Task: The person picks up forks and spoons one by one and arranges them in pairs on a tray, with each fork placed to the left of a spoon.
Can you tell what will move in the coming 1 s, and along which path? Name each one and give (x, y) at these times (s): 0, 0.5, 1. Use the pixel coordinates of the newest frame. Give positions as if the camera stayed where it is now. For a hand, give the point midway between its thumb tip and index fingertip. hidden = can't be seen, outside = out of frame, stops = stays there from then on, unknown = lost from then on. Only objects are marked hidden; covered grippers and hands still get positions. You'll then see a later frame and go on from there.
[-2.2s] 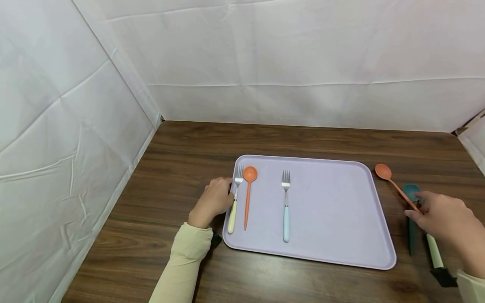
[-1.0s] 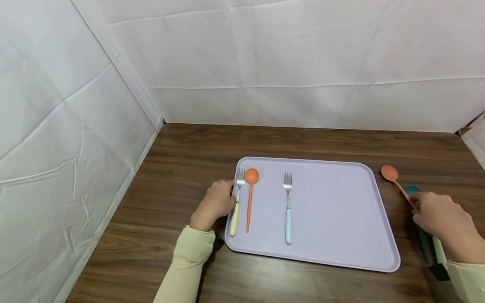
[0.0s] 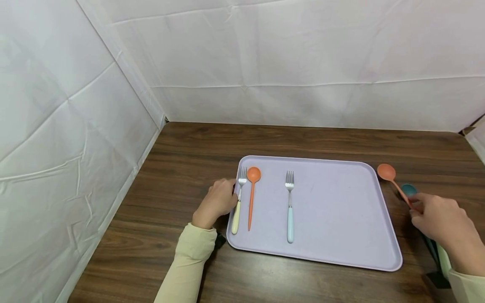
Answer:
orange plastic spoon: (400, 191) (396, 189) (389, 190)
right hand: (409, 205) (401, 202) (395, 202)

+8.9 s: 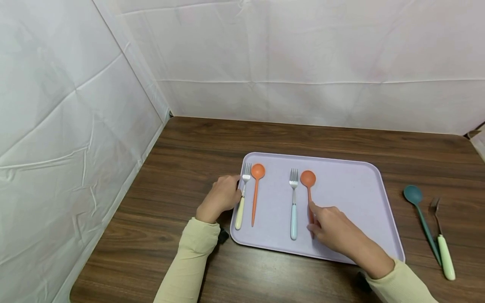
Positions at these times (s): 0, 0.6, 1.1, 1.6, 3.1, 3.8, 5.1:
right hand: (309, 218) (313, 211) (319, 213) (323, 214) (339, 214) (344, 214) (358, 214)

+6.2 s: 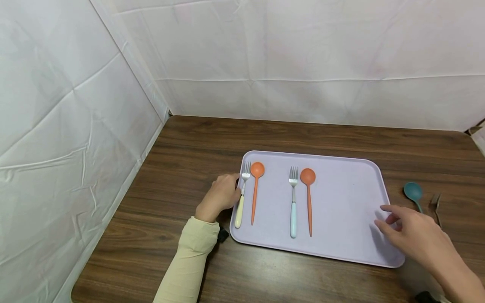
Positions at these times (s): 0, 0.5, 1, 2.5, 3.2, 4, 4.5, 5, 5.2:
right hand: (372, 213) (379, 213) (386, 215) (414, 214) (427, 215) (432, 221) (434, 229) (443, 233) (443, 232)

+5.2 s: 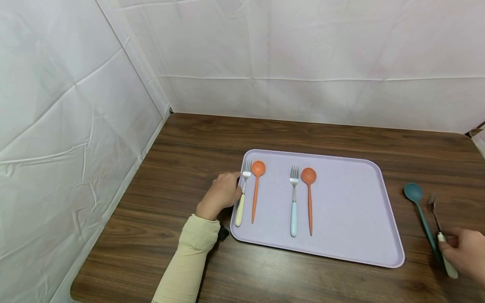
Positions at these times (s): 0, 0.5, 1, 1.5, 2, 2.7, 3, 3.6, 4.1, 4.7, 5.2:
fork with pale green handle: (440, 232) (437, 229) (433, 228) (428, 227) (420, 226) (404, 222) (400, 223) (395, 222) (388, 221) (380, 220) (375, 218)
right hand: (442, 233) (439, 231) (432, 230) (427, 229) (417, 228) (399, 226) (396, 226) (390, 225) (384, 224) (376, 223) (370, 220)

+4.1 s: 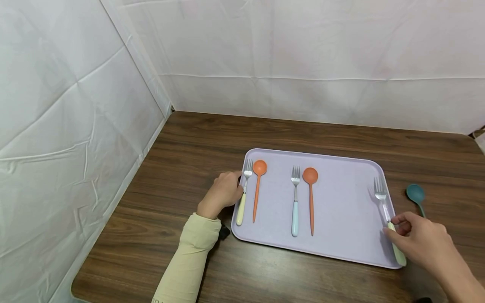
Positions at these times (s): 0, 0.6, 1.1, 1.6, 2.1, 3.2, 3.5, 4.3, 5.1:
fork with pale green handle: (390, 222) (382, 221) (376, 219) (370, 217) (366, 216) (359, 213) stops
right hand: (385, 225) (377, 224) (372, 221) (366, 221) (363, 220) (356, 224) (354, 222) (371, 222) (391, 221)

